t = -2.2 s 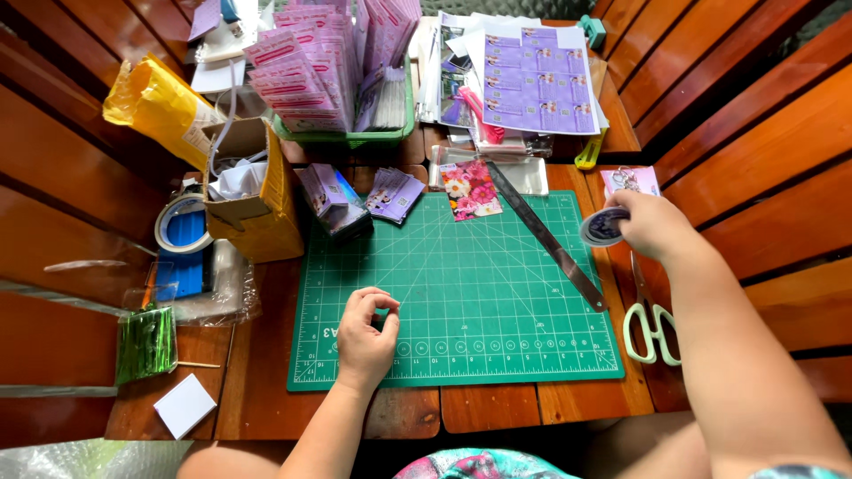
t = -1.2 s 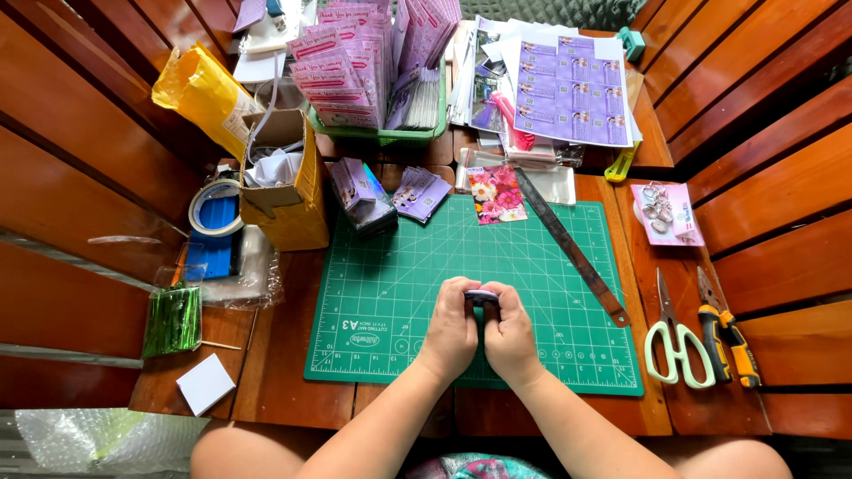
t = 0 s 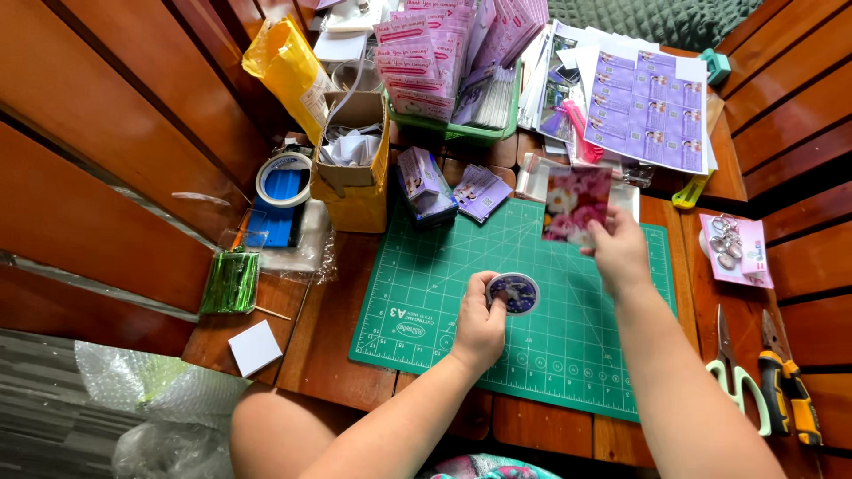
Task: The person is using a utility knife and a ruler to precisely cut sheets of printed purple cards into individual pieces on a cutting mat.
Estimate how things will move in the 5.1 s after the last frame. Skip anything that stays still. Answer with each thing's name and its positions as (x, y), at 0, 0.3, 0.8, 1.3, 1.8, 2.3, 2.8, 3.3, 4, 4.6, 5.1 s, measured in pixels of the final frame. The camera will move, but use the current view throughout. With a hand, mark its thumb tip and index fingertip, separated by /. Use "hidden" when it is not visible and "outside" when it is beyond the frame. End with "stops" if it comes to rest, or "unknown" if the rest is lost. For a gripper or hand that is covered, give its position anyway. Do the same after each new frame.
round purple stickers: (511, 294) (517, 298) (520, 305) (467, 283) (263, 162) (287, 179) stops
pink floral card: (576, 204) (537, 275) (522, 281) (472, 263) (266, 139) (295, 162) (289, 167) stops
sheet of printed purple cards: (646, 106) (646, 106) (646, 106) (646, 106) (646, 106) (646, 106) (646, 106) (646, 106) (653, 98) (723, 136) (547, 317)
left hand: (497, 292)/(500, 282) (506, 300)/(499, 277) (512, 309)/(518, 281) (459, 292)/(447, 254) (249, 164)/(223, 133) (278, 175)/(267, 154) (363, 209)/(358, 198) (514, 315)/(518, 306) (519, 311)/(515, 305) (519, 305)/(519, 298) (466, 288)/(428, 259)
right hand: (587, 224)/(594, 212) (557, 299)/(555, 277) (528, 316)/(534, 295) (526, 316)/(531, 294) (527, 317)/(525, 308) (524, 318)/(521, 310) (521, 322)/(519, 316) (674, 195)/(677, 189) (704, 155)/(726, 150) outside (677, 270)/(673, 258)

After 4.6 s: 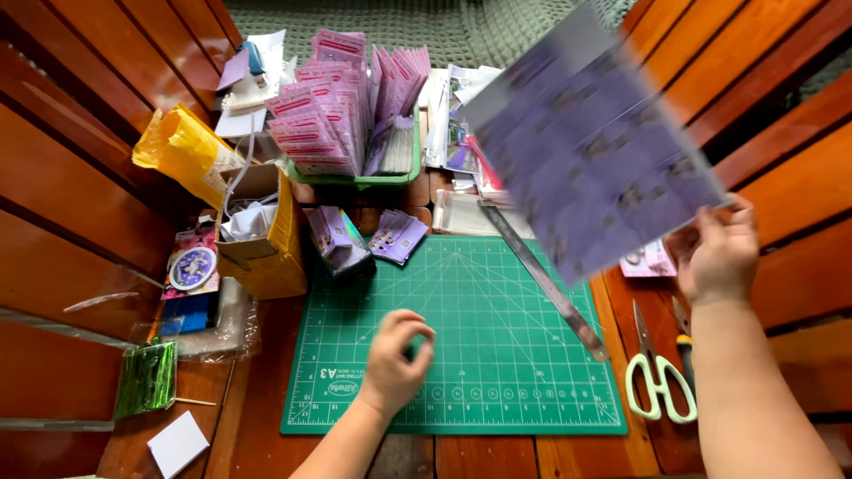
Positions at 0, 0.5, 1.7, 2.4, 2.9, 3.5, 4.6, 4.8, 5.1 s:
sheet of printed purple cards: (592, 153) (476, 349) (454, 352) (458, 349) (468, 352) stops
metal ruler: (543, 279) (543, 279) (542, 273) (614, 235) (569, 172) (546, 178) (575, 218) (577, 222) (588, 223)
stack of clear plastic sleeves: (479, 216) (479, 216) (479, 216) (479, 216) (490, 217) (487, 217) (487, 304) stops
left hand: (435, 346)/(435, 338) (381, 339)/(346, 315) (357, 350)/(357, 334) (364, 350)/(351, 327) (374, 353)/(360, 329) (375, 352)/(363, 329) (441, 307)/(436, 299) (438, 307)/(431, 286) (437, 309)/(428, 285)
right hand: (709, 210)/(727, 200) (575, 282)/(571, 271) (594, 328)/(587, 327) (653, 332)/(644, 311) (546, 223)/(565, 231) (530, 234)/(555, 221) (533, 315)/(560, 321) (532, 316)/(549, 306) (530, 313)/(542, 295)

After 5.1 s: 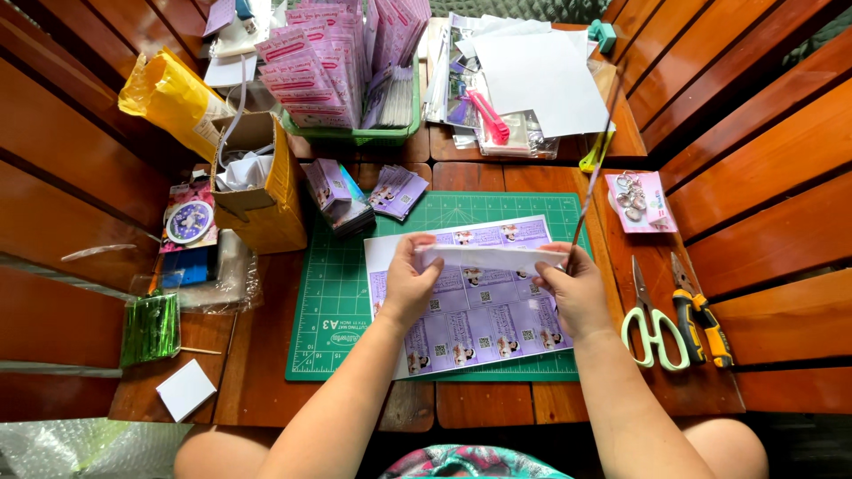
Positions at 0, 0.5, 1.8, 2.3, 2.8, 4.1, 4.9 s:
sheet of printed purple cards: (473, 301) (473, 301) (473, 301) (467, 291) (471, 293) (500, 253) (512, 254)
metal ruler: (595, 170) (588, 156) (571, 259) (563, 274) (609, 271) (689, 279) (639, 277)
stack of clear plastic sleeves: (490, 258) (493, 266) (200, 294) (213, 295) stops
left hand: (440, 261)/(431, 237) (426, 262)/(428, 262) (240, 246)/(225, 230) (536, 368)/(545, 322) (489, 273)/(481, 218) (588, 270)/(567, 275) (587, 264)/(583, 254)
right hand: (532, 264)/(544, 247) (536, 264)/(547, 255) (581, 344)/(599, 308) (574, 350)/(590, 316) (607, 345)/(623, 315) (665, 355)/(687, 333) (618, 358)/(637, 329)

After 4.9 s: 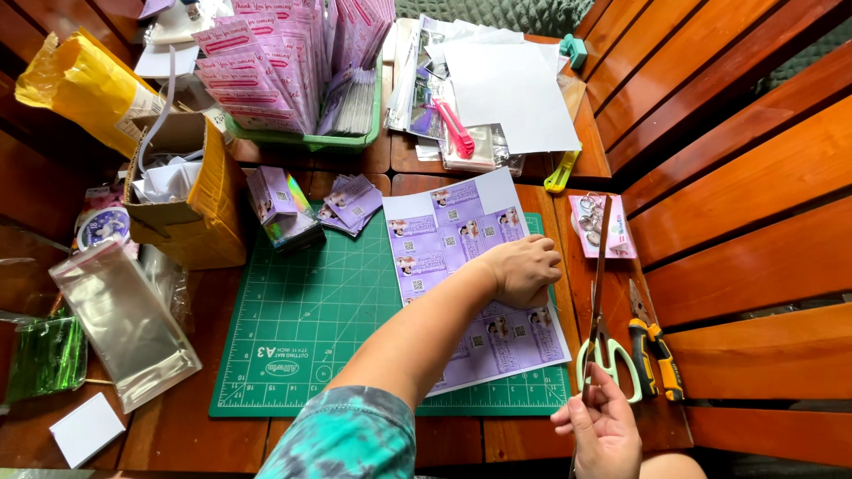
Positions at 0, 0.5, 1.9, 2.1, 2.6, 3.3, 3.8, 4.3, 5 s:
sheet of printed purple cards: (473, 277) (488, 291) (484, 283) stops
metal ruler: (596, 313) (589, 306) (567, 302) (564, 298) (467, 282) (465, 306) stops
left hand: (547, 294)/(543, 283) (571, 296)/(562, 287) (323, 406)/(302, 346) (322, 403)/(302, 343) (422, 320)/(416, 285) unknown
right hand: (572, 398)/(593, 366) (568, 404)/(595, 371) (551, 358)/(567, 335) (547, 354)/(562, 332) (488, 356)/(490, 322) (503, 420)/(507, 381) (504, 411)/(509, 388) stops

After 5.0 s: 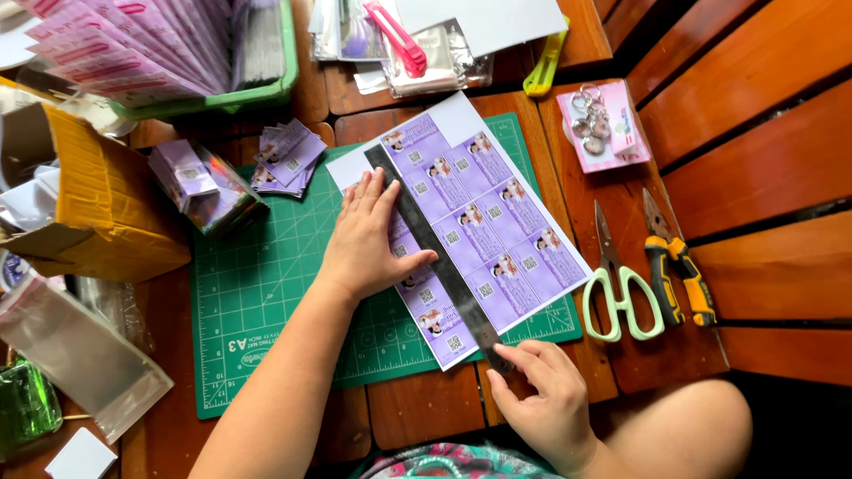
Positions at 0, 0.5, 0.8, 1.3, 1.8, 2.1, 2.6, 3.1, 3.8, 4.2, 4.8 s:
pink utility knife: (397, 39) (397, 39) (397, 39) (397, 39) (397, 39) (397, 39) (397, 39) (397, 39) (397, 39) (398, 17) (457, 43)
right hand: (494, 368)/(497, 347) (494, 366)/(498, 345) (496, 365)/(498, 345) (494, 365)/(498, 347) (494, 365)/(495, 350) (494, 364)/(494, 354) (494, 365)/(494, 355) (493, 365)/(495, 354) (433, 84)/(435, 65) (403, 46)/(419, 23) (460, 75)/(448, 60)

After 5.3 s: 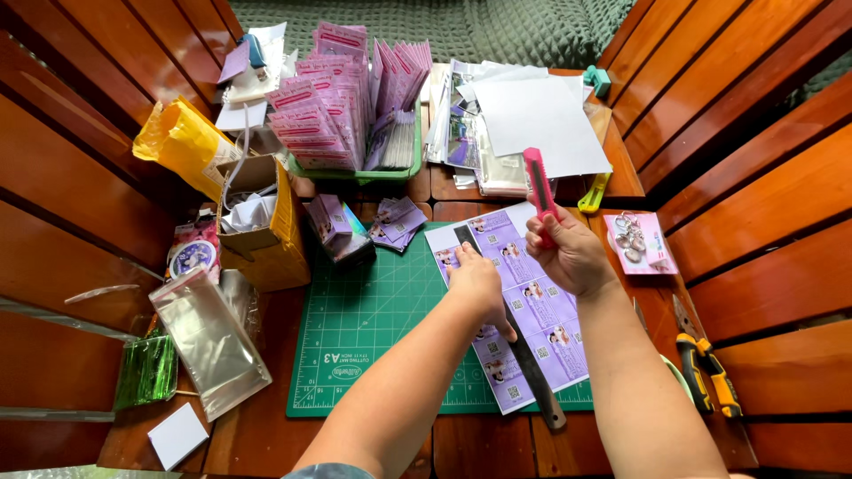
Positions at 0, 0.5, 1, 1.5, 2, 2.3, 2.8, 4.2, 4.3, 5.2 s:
pink utility knife: (541, 194) (547, 209) (512, 246) (489, 251) (487, 251) (485, 251) (497, 282) (567, 401) (568, 398) (514, 293)
right hand: (545, 216)/(533, 197) (561, 221)/(540, 213) (519, 260)/(517, 256) (496, 267)/(491, 243) (493, 261)/(489, 242) (494, 259)/(487, 243) (508, 282)/(498, 265) (587, 434)/(571, 394) (588, 434)/(573, 393) (521, 310)/(516, 283)

